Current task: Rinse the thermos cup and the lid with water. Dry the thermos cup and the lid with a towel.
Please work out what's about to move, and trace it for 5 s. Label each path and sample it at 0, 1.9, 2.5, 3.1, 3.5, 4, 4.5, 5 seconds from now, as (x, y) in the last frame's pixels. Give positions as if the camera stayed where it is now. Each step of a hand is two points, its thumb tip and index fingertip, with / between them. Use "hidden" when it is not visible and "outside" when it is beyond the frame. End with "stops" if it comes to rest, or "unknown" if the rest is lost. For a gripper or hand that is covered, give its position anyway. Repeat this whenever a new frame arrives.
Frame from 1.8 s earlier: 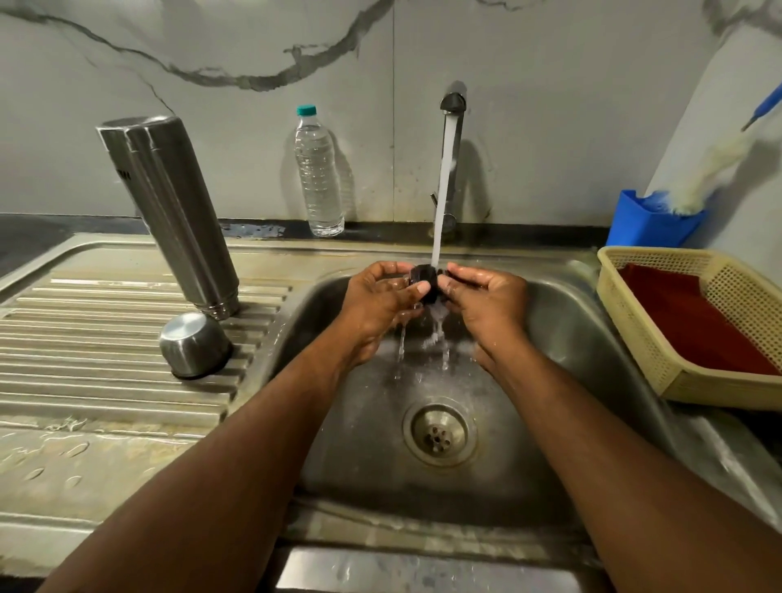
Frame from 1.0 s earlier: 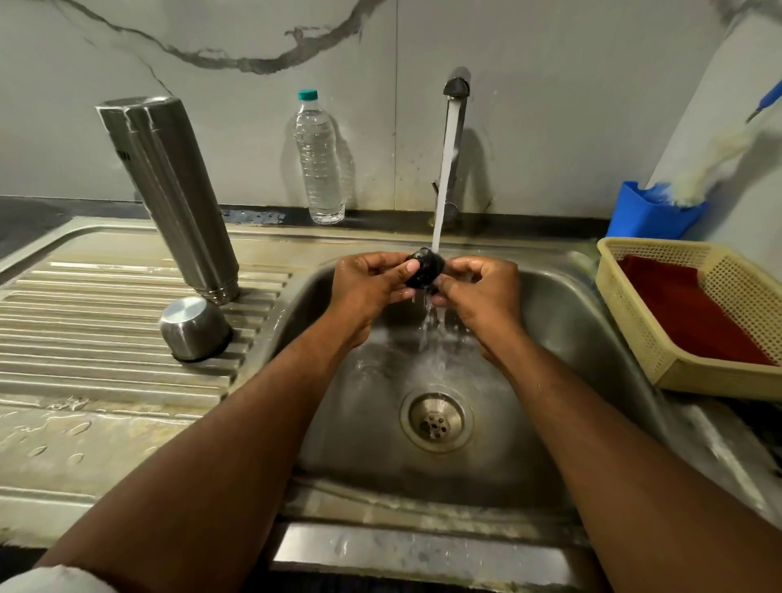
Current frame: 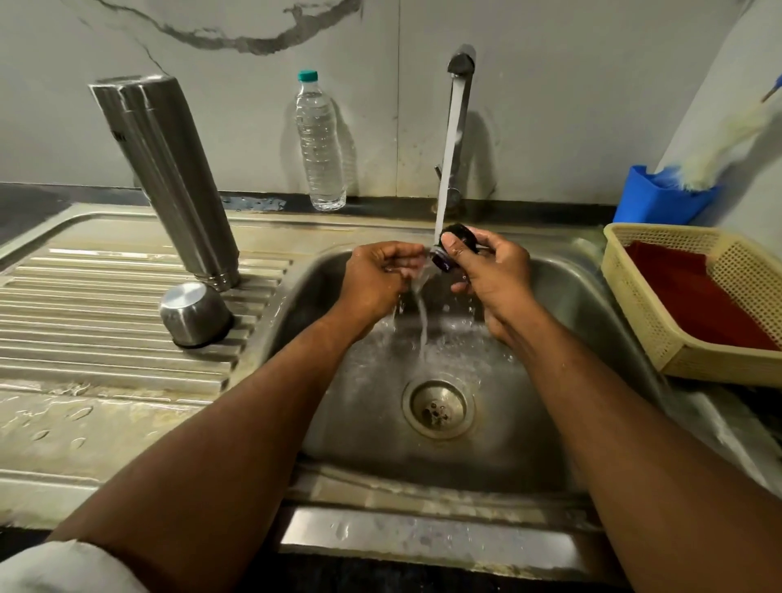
black thermos lid: (453, 246) (145, 371) stops
left hand: (406, 277)/(419, 255) (349, 389)/(349, 359) (394, 297)/(394, 278) (433, 178)/(436, 176) (441, 173)/(443, 174) (447, 175)/(450, 166) (414, 289)/(412, 275) (421, 304)/(409, 274)
right hand: (444, 241)/(461, 230) (168, 329)/(170, 276) (451, 272)/(447, 268) (434, 271)/(428, 269) (435, 273)/(429, 265) (452, 257)/(449, 251) (452, 284)/(449, 273) (468, 258)/(474, 260)

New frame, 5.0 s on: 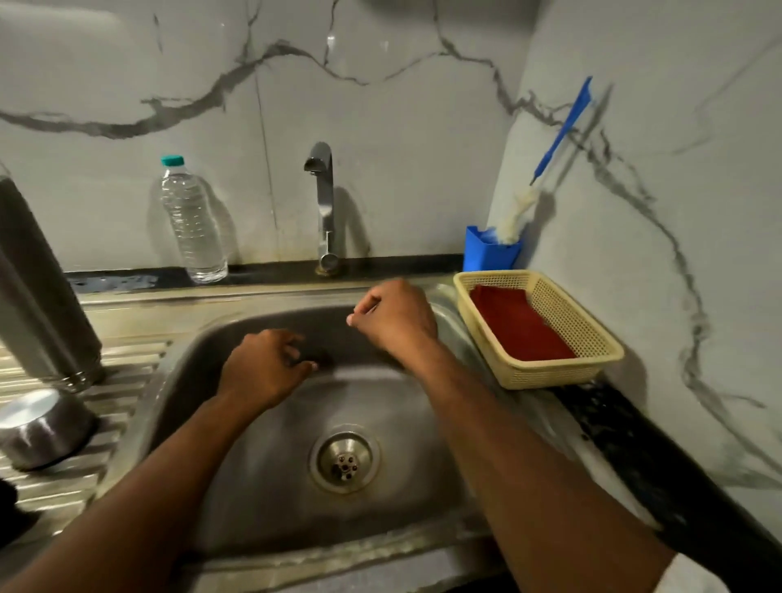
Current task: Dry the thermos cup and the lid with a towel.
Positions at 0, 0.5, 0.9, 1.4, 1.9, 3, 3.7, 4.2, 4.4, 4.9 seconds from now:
stainless steel thermos bottle: (37, 293) (37, 293) (37, 293) (37, 293) (37, 293) (37, 293) (37, 293) (37, 293) (29, 288) (265, 345)
red towel: (518, 323) (518, 323) (519, 327) (518, 326) (542, 290) (526, 223) (336, 303) (305, 353) (305, 355) (330, 309)
left hand: (315, 364)/(300, 336) (482, 277)/(472, 258) (514, 298)/(503, 291) (530, 296)/(508, 300) (539, 247)/(535, 227) (552, 153)/(550, 130) (331, 193)/(272, 143) (78, 235)/outside (75, 238)/outside (254, 267)/(252, 289)
right hand: (349, 317)/(355, 318) (518, 329)/(538, 314) (526, 340)/(546, 318) (528, 331)/(548, 316) (542, 291)/(584, 262) (551, 183)/(518, 183) (340, 267)/(335, 254) (301, 325)/(300, 310) (301, 327)/(301, 310) (340, 273)/(329, 278)

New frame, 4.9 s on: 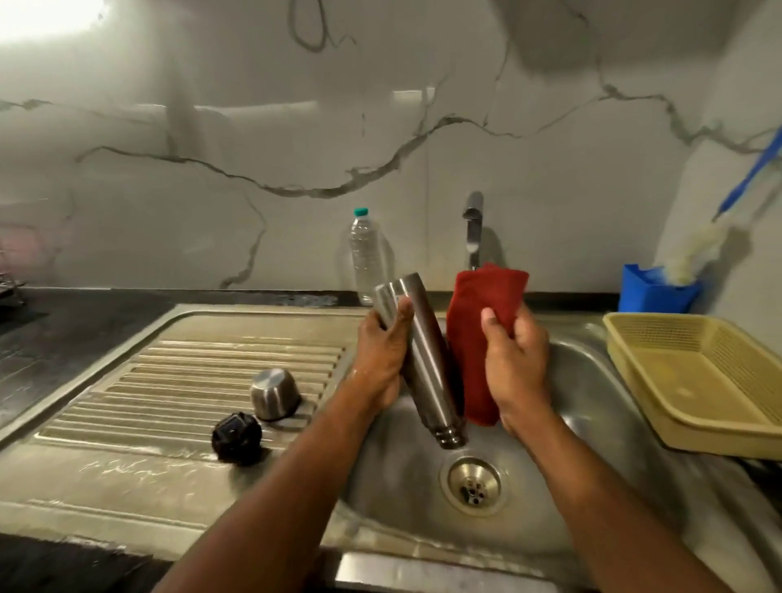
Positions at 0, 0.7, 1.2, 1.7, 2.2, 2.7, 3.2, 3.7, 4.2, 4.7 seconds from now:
stainless steel thermos bottle: (423, 359) (424, 361) (403, 339) (420, 366) (434, 369) (431, 379) (434, 369) (420, 360) (423, 360) (414, 368)
red towel: (478, 336) (454, 337) (436, 334) (445, 404) (452, 395) (449, 412) (453, 413) (444, 425) (449, 417) (439, 378)
left hand: (424, 297)/(412, 314) (409, 302)/(427, 314) (360, 295)/(399, 306) (405, 298)/(414, 309) (425, 309)/(426, 313) (465, 333)/(432, 314) (429, 304)/(431, 310) (424, 298)/(412, 305) (412, 297)/(417, 303) (412, 304)/(411, 310)
right hand: (489, 306)/(479, 310) (445, 330)/(438, 319) (431, 343)/(428, 322) (446, 357)/(427, 351) (454, 347)/(439, 337) (457, 355)/(436, 352) (451, 360)/(432, 356) (438, 369)/(421, 368) (443, 363)/(427, 362) (437, 338)/(423, 323)

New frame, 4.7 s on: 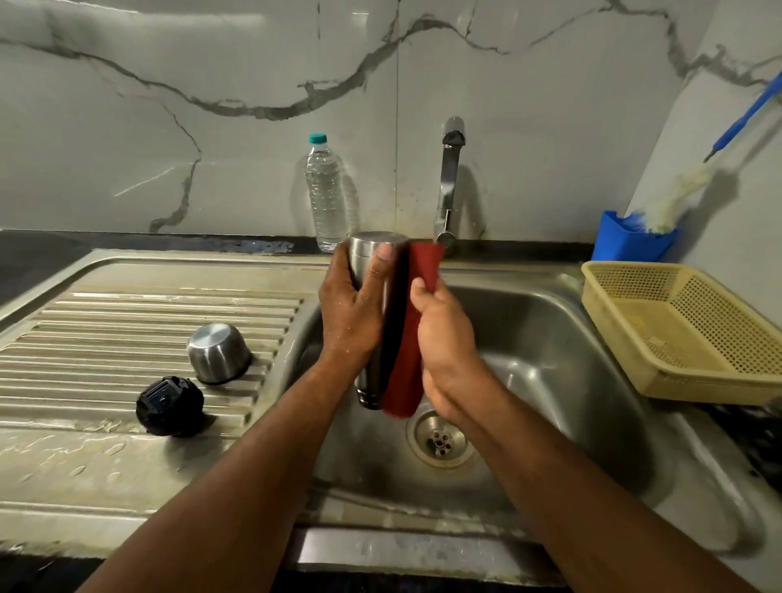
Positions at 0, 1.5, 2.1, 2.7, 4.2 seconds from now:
stainless steel thermos bottle: (382, 320) (384, 321) (402, 333) (386, 327) (398, 326)
red towel: (411, 330) (410, 321) (428, 298) (408, 313) (416, 353)
left hand: (381, 245)/(380, 253) (402, 259)/(362, 252) (412, 263)/(405, 259) (383, 249)/(373, 260) (420, 260)/(397, 252)
right hand: (410, 286)/(393, 268) (413, 282)/(396, 260) (432, 261)/(424, 238) (406, 276)/(386, 265) (422, 294)/(400, 293)

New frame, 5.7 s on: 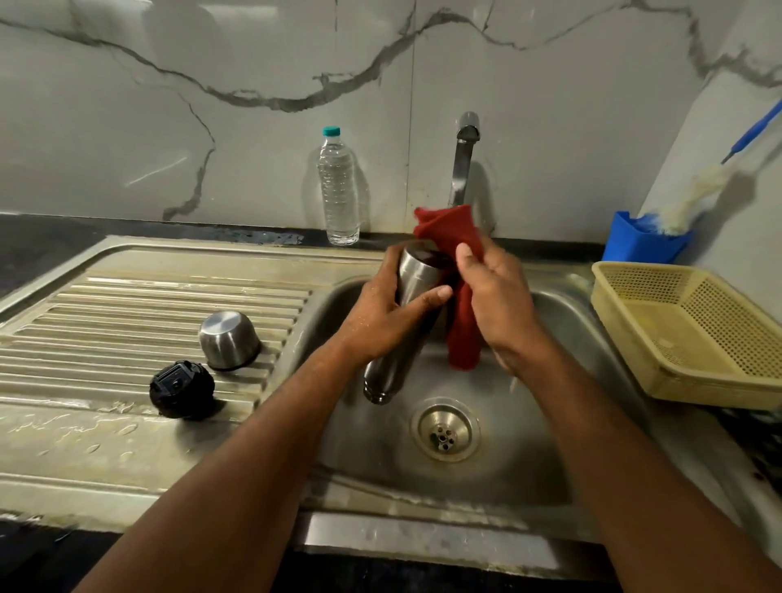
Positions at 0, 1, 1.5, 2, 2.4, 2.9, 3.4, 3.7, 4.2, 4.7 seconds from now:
stainless steel thermos bottle: (407, 323) (406, 320) (408, 331) (405, 317) (391, 285) (380, 276) (365, 269) (385, 268) (339, 268) (341, 268)
red towel: (458, 279) (441, 271) (421, 264) (439, 286) (435, 359) (437, 360) (442, 353) (474, 344) (381, 285) (418, 337)
left hand: (446, 292)/(430, 249) (445, 305)/(428, 265) (440, 299)/(425, 265) (429, 260)/(408, 251) (383, 231)/(376, 237) (361, 221)/(356, 232) (346, 213)/(338, 231) (369, 247)/(359, 233) (351, 235)/(316, 244) (351, 227)/(324, 241)
right hand: (459, 241)/(434, 231) (441, 270)/(425, 248) (426, 284)/(413, 243) (442, 259)/(419, 253) (435, 305)/(419, 313) (442, 305)/(425, 312) (435, 292)/(423, 305) (467, 285)/(458, 296) (375, 310)/(382, 263) (421, 400)/(409, 266)

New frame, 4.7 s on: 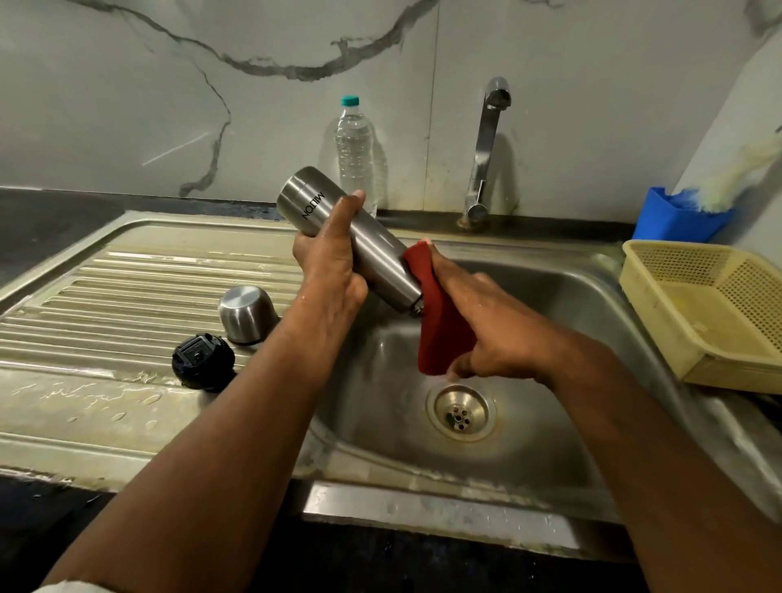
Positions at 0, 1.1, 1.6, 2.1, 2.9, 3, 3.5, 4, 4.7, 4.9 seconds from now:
stainless steel thermos bottle: (360, 243) (383, 230) (383, 230) (406, 239) (422, 272) (412, 249) (416, 252) (410, 251) (429, 279) (428, 275)
red towel: (440, 314) (453, 330) (440, 356) (444, 343) (472, 393) (461, 368) (479, 373) (445, 344) (460, 367) (465, 370)
left hand: (371, 200)/(343, 215) (394, 192)/(352, 197) (390, 186)/(393, 172) (424, 223)/(420, 190) (434, 214)/(454, 194) (421, 193)/(424, 180) (425, 206)/(440, 184) (427, 183)/(385, 193) (442, 214)/(440, 193) (437, 200)/(445, 185)
right hand: (441, 378)/(431, 241) (412, 325)/(442, 250) (406, 339)/(421, 277) (399, 335)/(434, 249) (438, 368)/(399, 328) (418, 346)/(405, 288) (433, 346)/(402, 300) (393, 324)/(437, 256) (422, 342)/(408, 295) (426, 339)/(398, 301)

